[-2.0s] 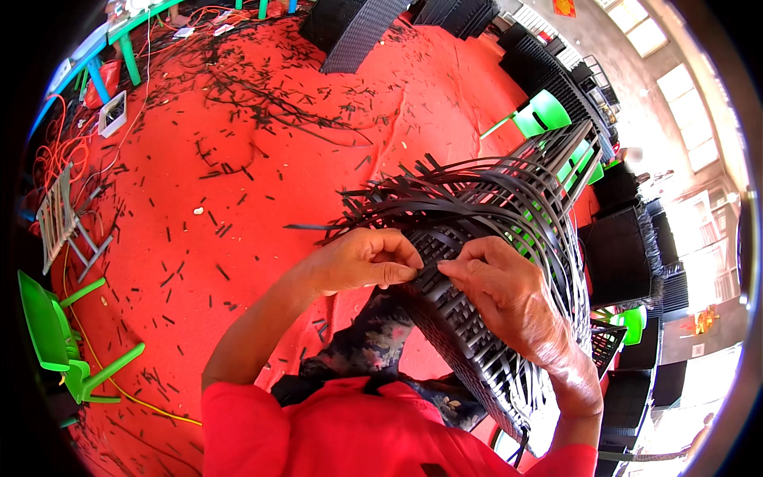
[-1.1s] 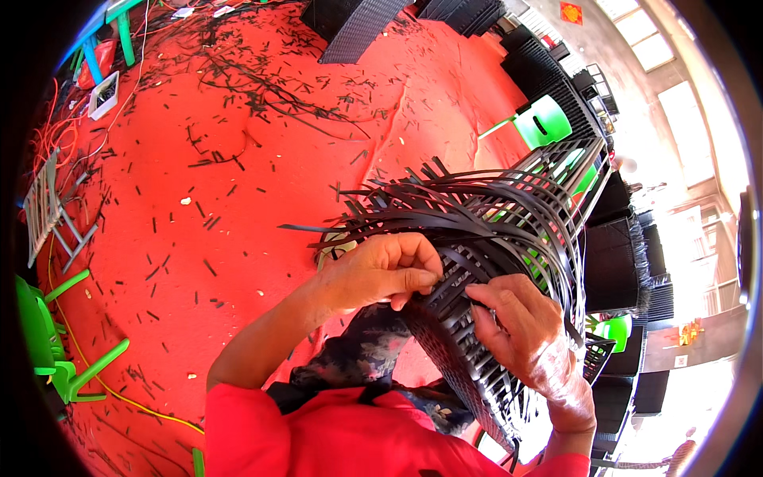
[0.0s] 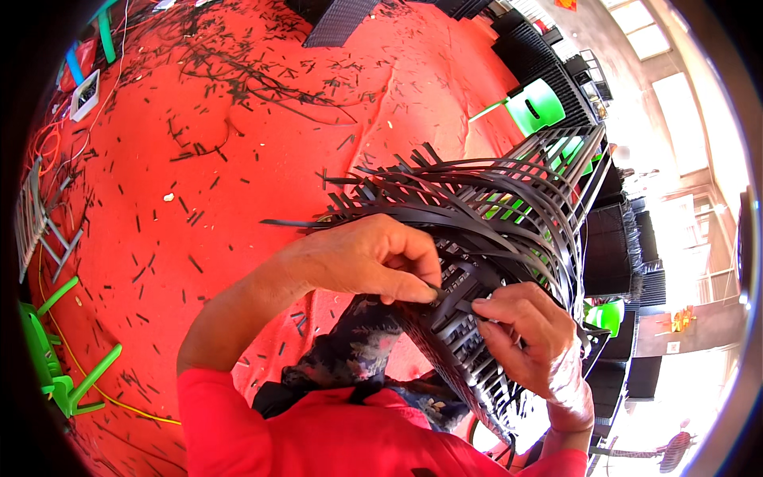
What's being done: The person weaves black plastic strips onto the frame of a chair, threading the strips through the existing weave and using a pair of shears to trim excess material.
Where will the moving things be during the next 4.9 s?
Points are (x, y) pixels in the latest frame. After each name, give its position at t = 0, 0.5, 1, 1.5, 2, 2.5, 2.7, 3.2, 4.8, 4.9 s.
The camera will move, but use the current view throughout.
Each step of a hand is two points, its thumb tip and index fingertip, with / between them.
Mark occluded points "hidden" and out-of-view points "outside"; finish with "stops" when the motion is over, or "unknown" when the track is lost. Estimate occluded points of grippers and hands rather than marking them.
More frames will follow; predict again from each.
black woven chair frame: (510, 262) (520, 289) (557, 320) (495, 255) (495, 255) (494, 257) (499, 260) (488, 254) (480, 258) (481, 257)
black plastic weaving strip: (453, 298) (416, 281) (396, 257) (375, 272) (417, 250) (430, 247) (435, 295) (439, 299) (392, 271) (396, 273)
left hand: (424, 302)/(425, 295) (395, 256)/(394, 264) (410, 250)/(419, 265) (355, 259)/(375, 271) (378, 290)/(375, 264) (437, 302)/(441, 294) (437, 297)/(439, 312) (430, 293)/(440, 304) (374, 266)/(398, 285) (383, 273)/(404, 289)
right hand: (482, 324)/(481, 305) (463, 342)/(470, 306) (476, 333)/(483, 307) (499, 325)/(500, 311) (421, 304)/(416, 265) (464, 286)/(456, 239) (471, 297)/(462, 281) (471, 300)/(479, 298) (423, 283)/(408, 266) (427, 283)/(413, 268)

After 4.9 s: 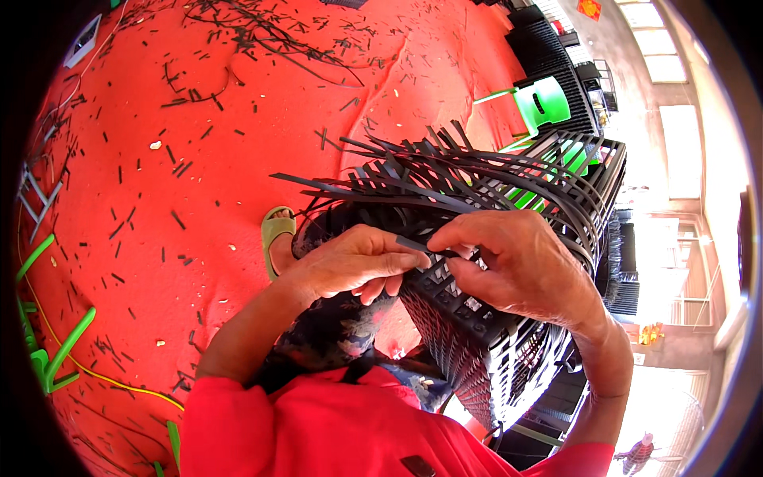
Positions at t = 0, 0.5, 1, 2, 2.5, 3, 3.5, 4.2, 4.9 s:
black woven chair frame: (519, 244) (517, 243) (513, 242) (546, 313) (550, 321) (548, 330) (544, 375) (536, 380) (536, 388)
black plastic weaving strip: (420, 248) (437, 266) (410, 258) (249, 176) hidden hidden hidden (477, 414) (477, 413)
left hand: (403, 246)/(419, 265) (421, 262)/(439, 271) (418, 254)/(406, 263) (177, 152)/(174, 164) (257, 205)/(255, 205) (304, 229)/(313, 217) (293, 148)/(307, 149) (333, 248)/(314, 266) (493, 400)/(509, 397)
right hand: (458, 264)/(445, 246) (464, 270)/(468, 267) (472, 351)/(458, 311) (508, 374)/(527, 357) (470, 391)/(490, 378) (459, 392)/(488, 373) (453, 409)/(485, 398) (473, 417)/(479, 416) (473, 416)/(480, 414)

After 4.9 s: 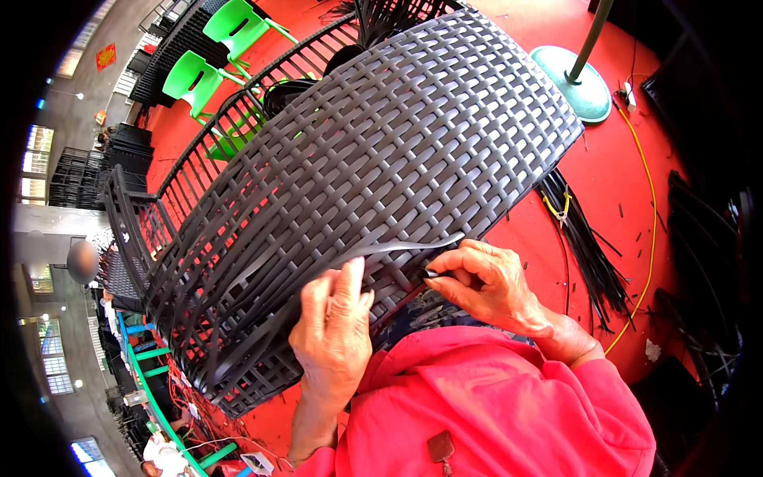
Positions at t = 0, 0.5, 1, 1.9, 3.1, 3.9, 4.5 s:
black woven chair frame: (352, 185) (360, 180) (370, 172) (362, 177) (331, 192) (324, 195) (327, 199)
black plastic weaving strip: (427, 274) (413, 282) (413, 278) (407, 277) (383, 274) (383, 280) (382, 259)
left hand: (365, 292)/(358, 265) (382, 301)/(381, 278) (392, 275)/(405, 265) (384, 280)/(387, 274) (348, 285)/(350, 274) (357, 287)/(353, 287) (345, 294)/(348, 298)
right hand: (432, 281)/(435, 266) (433, 301)/(425, 275) (426, 289)/(423, 268) (422, 305)/(429, 289) (425, 291)/(407, 272) (418, 290)/(411, 272) (424, 276)/(409, 255)

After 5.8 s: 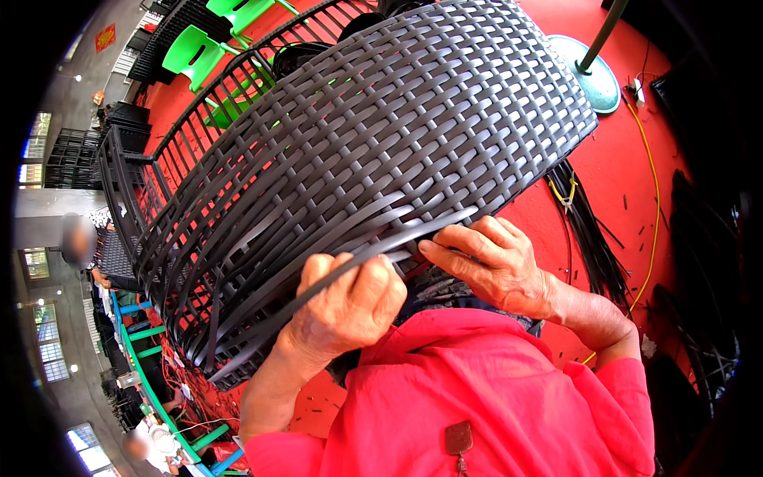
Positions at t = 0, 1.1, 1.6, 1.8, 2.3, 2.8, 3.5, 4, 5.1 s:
black woven chair frame: (346, 161) (323, 178) (320, 174) (319, 176) (319, 178) (321, 177) (299, 202) (259, 225) (233, 259)
black plastic weaving strip: (405, 253) (369, 263) (358, 261) (333, 248) (324, 281) (329, 292) (284, 308) (244, 358) (253, 334)
left hand: (382, 268)/(376, 268) (345, 302)/(333, 285) (321, 284)/(319, 265) (295, 241)/(296, 228) (327, 313)/(313, 304) (291, 313)/(293, 301) (260, 342)/(260, 332) (215, 404)/(212, 387) (254, 344)/(255, 335)
right hand: (460, 273)/(428, 242) (411, 277)/(393, 255) (409, 280)/(394, 264) (394, 271)/(380, 256) (386, 259)/(374, 247) (401, 265)/(386, 259) (373, 300)/(341, 287) (368, 317)/(322, 302) (368, 289)/(345, 207)

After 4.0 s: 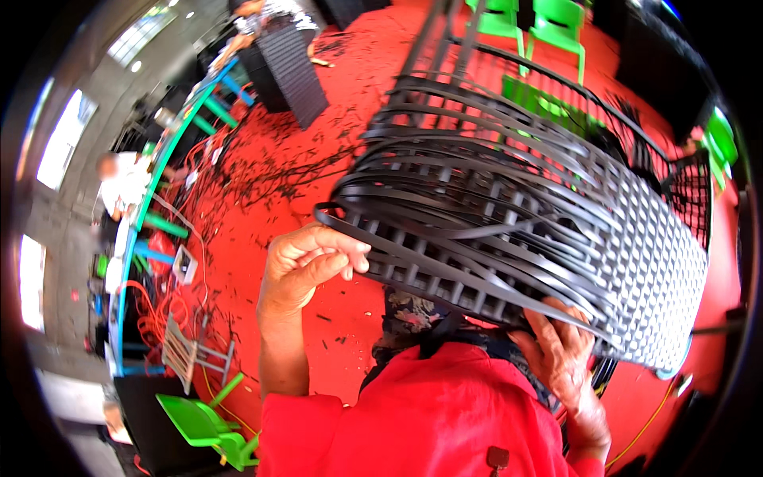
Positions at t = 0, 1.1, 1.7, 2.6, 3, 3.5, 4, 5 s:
black woven chair frame: (525, 203) (469, 187) (472, 185) (472, 185) (472, 185) (545, 233) (548, 233) (555, 245)
black plastic weaving strip: (423, 262) (376, 234) (391, 225) (333, 237) hidden hidden hidden hidden
left hand: (341, 259)/(355, 244) (363, 240)/(371, 235) (365, 237)/(371, 232) (333, 232)/(350, 231) (334, 243)/(340, 227) (316, 217)/(321, 209) (322, 246)/(327, 245) (540, 349)/(559, 334)
right hand: (516, 337)/(528, 302) (544, 324)/(588, 272) (692, 227)/(667, 186) (641, 199)/(631, 175) (555, 408)/(544, 379) (567, 351)/(536, 350) (554, 363)/(540, 366) (569, 364)/(590, 345)

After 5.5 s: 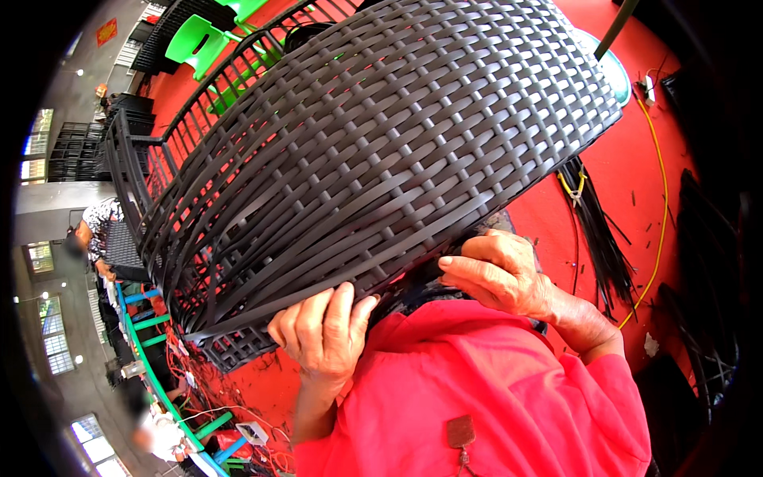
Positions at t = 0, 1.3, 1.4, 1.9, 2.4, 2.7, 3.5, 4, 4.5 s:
black woven chair frame: (364, 155) (331, 144) (329, 144) (323, 146) (317, 142) (308, 143) (288, 151) (269, 162) (235, 191)
left hand: (374, 294)/(348, 282) (314, 283)/(288, 263) (315, 282)/(291, 266) (285, 298)/(257, 283) (259, 305)/(222, 293) (255, 312)/(232, 302) (233, 315)/(199, 316) (228, 323)/(203, 322) (232, 331)/(207, 312)
right hand: (446, 278)/(440, 256) (362, 272)/(338, 249) (353, 273)/(328, 248) (339, 282)/(308, 259) (328, 281)/(294, 267) (292, 297)/(258, 285) (296, 291)/(265, 289) (306, 288)/(274, 282) (350, 268)/(314, 259)

